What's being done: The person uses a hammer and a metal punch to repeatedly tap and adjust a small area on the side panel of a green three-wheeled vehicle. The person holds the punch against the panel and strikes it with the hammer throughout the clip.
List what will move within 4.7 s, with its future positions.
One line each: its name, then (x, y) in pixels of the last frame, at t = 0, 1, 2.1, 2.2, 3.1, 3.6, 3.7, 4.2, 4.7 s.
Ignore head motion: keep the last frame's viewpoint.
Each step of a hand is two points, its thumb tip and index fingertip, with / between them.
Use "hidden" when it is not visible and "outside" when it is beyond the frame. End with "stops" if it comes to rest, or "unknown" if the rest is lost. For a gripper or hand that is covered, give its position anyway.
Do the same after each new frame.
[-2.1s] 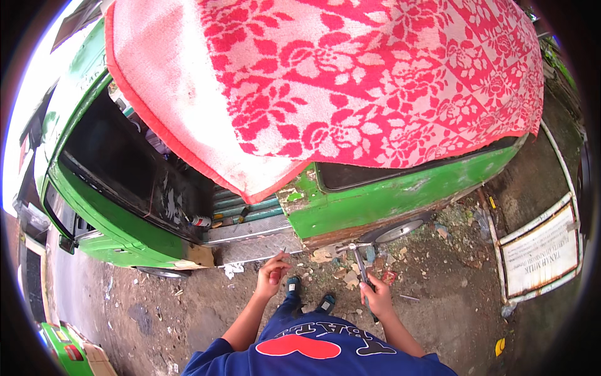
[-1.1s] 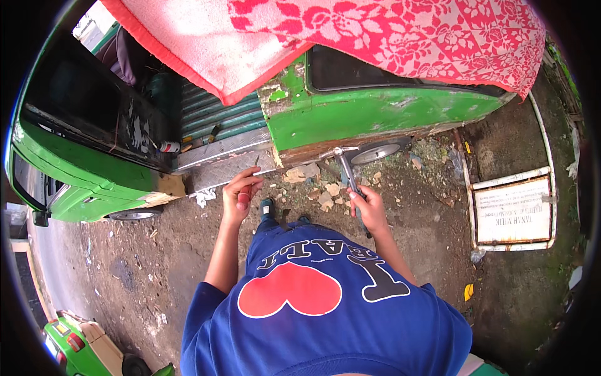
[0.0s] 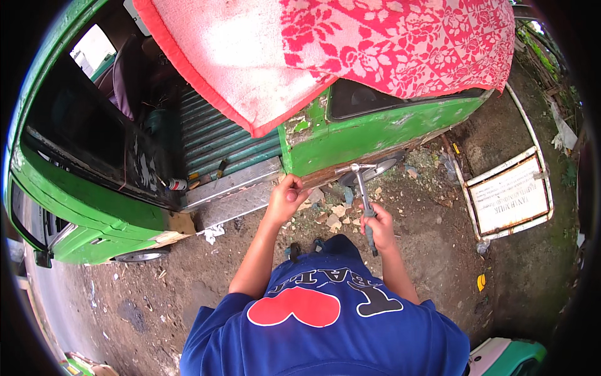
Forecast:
metal hammer with dark handle: (364, 197) (381, 192) (374, 196) (374, 196) (396, 183) (392, 182) (390, 182) (389, 181) (385, 178)
red-handled metal punch: (292, 193) (312, 172) (303, 167) (306, 165) (326, 154) (320, 163) (321, 162) (323, 158) (323, 157)
left hand: (308, 191)/(299, 190) (329, 155)/(314, 159) (317, 151)/(303, 153) (319, 150)/(305, 152) (333, 141)/(320, 147) (328, 143)/(315, 150) (328, 143)/(315, 149) stops
right hand: (365, 217)/(361, 207) (378, 207)/(377, 198) (374, 211)/(373, 202) (373, 212)/(372, 206) (390, 204)/(389, 190) (388, 201)/(385, 198) (387, 201)/(384, 198) stops

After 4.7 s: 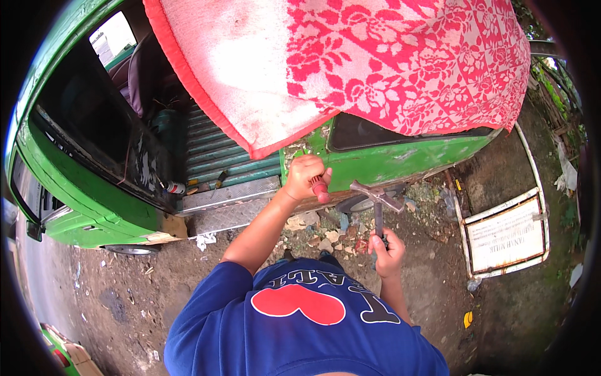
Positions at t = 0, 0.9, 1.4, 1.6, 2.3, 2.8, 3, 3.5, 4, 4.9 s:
metal hammer with dark handle: (378, 216) (384, 225) (390, 218) (383, 219) (389, 215) (391, 214) (389, 212) (401, 219) (394, 212) (384, 218)
red-handled metal punch: (319, 188) (324, 181) (321, 190) (318, 187) (323, 175) (310, 185) (313, 187) (321, 174) (317, 194) (321, 187)
right hand: (374, 237)/(371, 234) (379, 245)/(383, 225) (383, 241)/(392, 219) (378, 242)/(385, 220) (382, 240)/(391, 218) (384, 239)/(393, 216) (382, 238)/(391, 215) (381, 240)/(392, 220) (385, 240)/(395, 218) (380, 246)/(388, 222)

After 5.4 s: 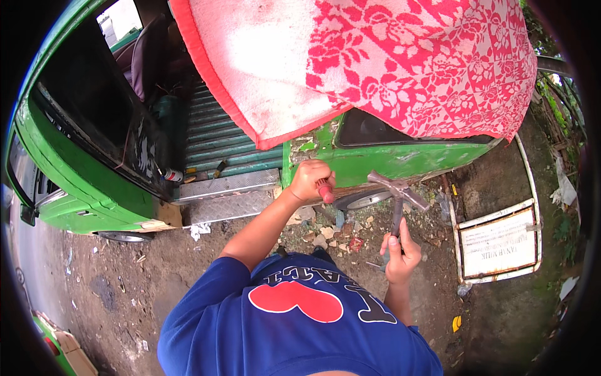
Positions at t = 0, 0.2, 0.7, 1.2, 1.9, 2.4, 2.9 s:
metal hammer with dark handle: (397, 211) (398, 210) (391, 212) (374, 218) (394, 212) (414, 216) (407, 199)
red-handled metal punch: (324, 189) (320, 192) (326, 185) (330, 183) (334, 181) (347, 169) (348, 155)
left hand: (334, 178)/(321, 180) (330, 173)/(317, 177) (335, 167)/(323, 171) (339, 172)/(328, 170) (344, 175)/(331, 171) (351, 165)/(341, 164) (352, 155)/(347, 152)
right hand: (389, 239)/(398, 217) (391, 236)/(400, 214) (386, 236)/(394, 216) (378, 238)/(383, 220) (387, 238)/(396, 216) (394, 239)/(406, 219) (401, 224)/(411, 204)

